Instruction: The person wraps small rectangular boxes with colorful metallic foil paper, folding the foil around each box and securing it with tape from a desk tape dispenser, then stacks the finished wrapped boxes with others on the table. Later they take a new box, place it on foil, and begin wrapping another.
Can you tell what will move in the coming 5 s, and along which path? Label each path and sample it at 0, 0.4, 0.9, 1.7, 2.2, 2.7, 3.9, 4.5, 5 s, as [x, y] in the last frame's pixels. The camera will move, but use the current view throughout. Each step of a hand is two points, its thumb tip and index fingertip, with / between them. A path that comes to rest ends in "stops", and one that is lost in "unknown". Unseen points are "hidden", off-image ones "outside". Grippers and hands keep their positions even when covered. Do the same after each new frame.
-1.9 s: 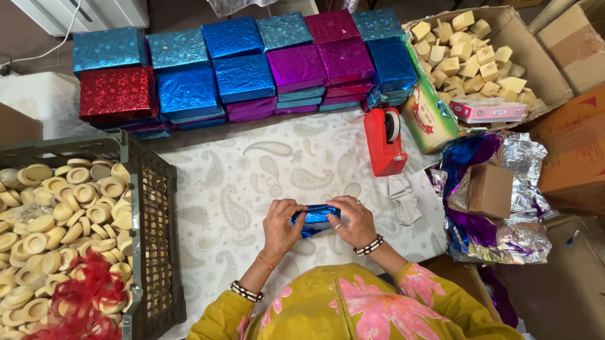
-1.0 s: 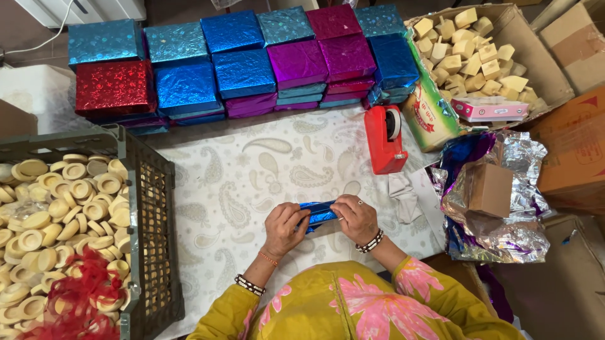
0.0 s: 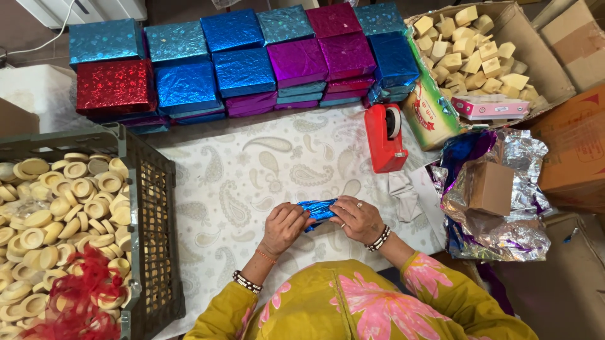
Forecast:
small box wrapped in blue foil: [317, 212] [317, 211] [316, 210] [316, 208] [314, 204] [314, 205] [320, 200] [321, 194] [323, 194]
left hand: [313, 218]/[307, 211] [312, 221]/[312, 208] [311, 220]/[311, 207] [311, 219]/[312, 205] [308, 214]/[309, 203] [308, 215]/[308, 205] [315, 211]/[315, 202] [315, 204]/[314, 196] [315, 203]/[314, 192]
right hand: [332, 219]/[332, 207] [332, 218]/[332, 205] [333, 215]/[338, 187] [329, 214]/[326, 200] [347, 206]/[345, 196] [346, 207]/[344, 197] [335, 193]/[333, 189] stops

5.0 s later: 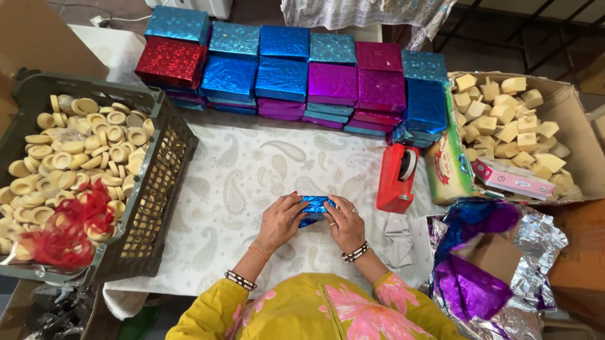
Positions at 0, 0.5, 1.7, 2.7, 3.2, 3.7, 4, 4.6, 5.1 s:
right hand: [326, 214]/[325, 203] [327, 214]/[322, 199] [410, 190]/[414, 191] [408, 195]/[416, 191] [405, 201]/[413, 200] [414, 205]/[408, 206] [423, 193]/[399, 203] [404, 201]/[402, 204] [403, 203]/[401, 207]

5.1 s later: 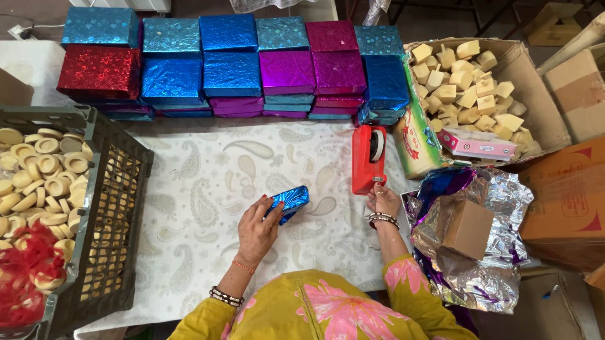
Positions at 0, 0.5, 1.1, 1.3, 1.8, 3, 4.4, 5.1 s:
right hand: [376, 184]/[375, 188] [386, 184]/[378, 188] [378, 185]/[377, 186] [377, 186]/[376, 188] [376, 187]/[375, 189] [298, 201]/[297, 204] [292, 210]/[299, 211] [296, 212]/[304, 222]

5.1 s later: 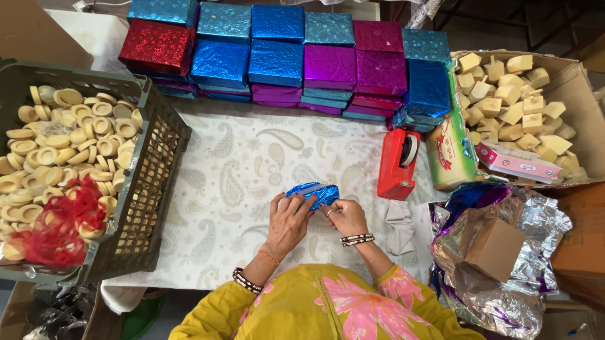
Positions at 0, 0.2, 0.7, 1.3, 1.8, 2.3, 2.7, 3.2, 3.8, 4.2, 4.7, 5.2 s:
small box wrapped in blue foil: [313, 195] [313, 196] [316, 198] [306, 180] [316, 183] [317, 201] [318, 208] stops
left hand: [310, 211]/[314, 195] [310, 211]/[311, 192] [314, 215]/[304, 183] [284, 187]/[278, 183] [298, 204]/[294, 193] [290, 202]/[285, 186] [297, 201]/[297, 194] [305, 211]/[300, 185] [302, 214]/[305, 201] stops
right hand: [323, 208]/[330, 219] [327, 213]/[333, 220] [337, 217]/[340, 225] [341, 211]/[338, 215] [336, 199]/[334, 195] [333, 217]/[337, 196] [330, 223]/[334, 200] [327, 225]/[328, 199] [330, 215]/[330, 196] [345, 214]/[343, 198] [330, 216]/[333, 193] [318, 214]/[324, 194]

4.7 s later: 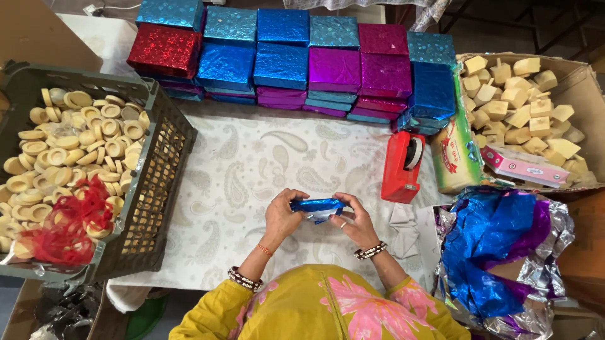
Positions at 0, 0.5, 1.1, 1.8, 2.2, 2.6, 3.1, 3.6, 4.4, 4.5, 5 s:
left hand: [305, 213]/[307, 198] [304, 212]/[306, 202] [301, 207]/[304, 202] [305, 234]/[291, 189] [313, 224]/[300, 188] [314, 224]/[301, 188] [319, 226]/[302, 186] [317, 218]/[299, 186] [317, 216]/[304, 189] stops
right hand: [332, 218]/[336, 195] [320, 216]/[327, 196] [321, 212]/[327, 198] [319, 207]/[325, 199] [327, 206]/[328, 192] [327, 233]/[337, 192] [326, 212]/[332, 201] [342, 217]/[349, 203] [346, 213]/[346, 208] [338, 216]/[341, 207] [332, 211]/[343, 193]

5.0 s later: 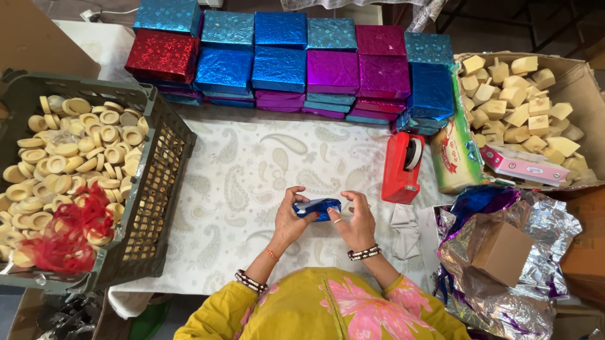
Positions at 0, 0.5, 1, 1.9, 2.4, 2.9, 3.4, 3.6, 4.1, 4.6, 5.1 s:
left hand: [317, 217]/[303, 190] [318, 217]/[304, 191] [318, 216]/[304, 190] [317, 215]/[303, 191] [317, 216]/[301, 190] [300, 217]/[293, 213] [308, 213]/[306, 209] [308, 214]/[306, 210] [303, 210]/[285, 188] [303, 212]/[300, 206] [304, 216]/[302, 199]
right hand: [332, 211]/[343, 194] [333, 210]/[341, 200] [336, 209]/[342, 202] [340, 217]/[342, 195] [326, 206]/[331, 199] stops

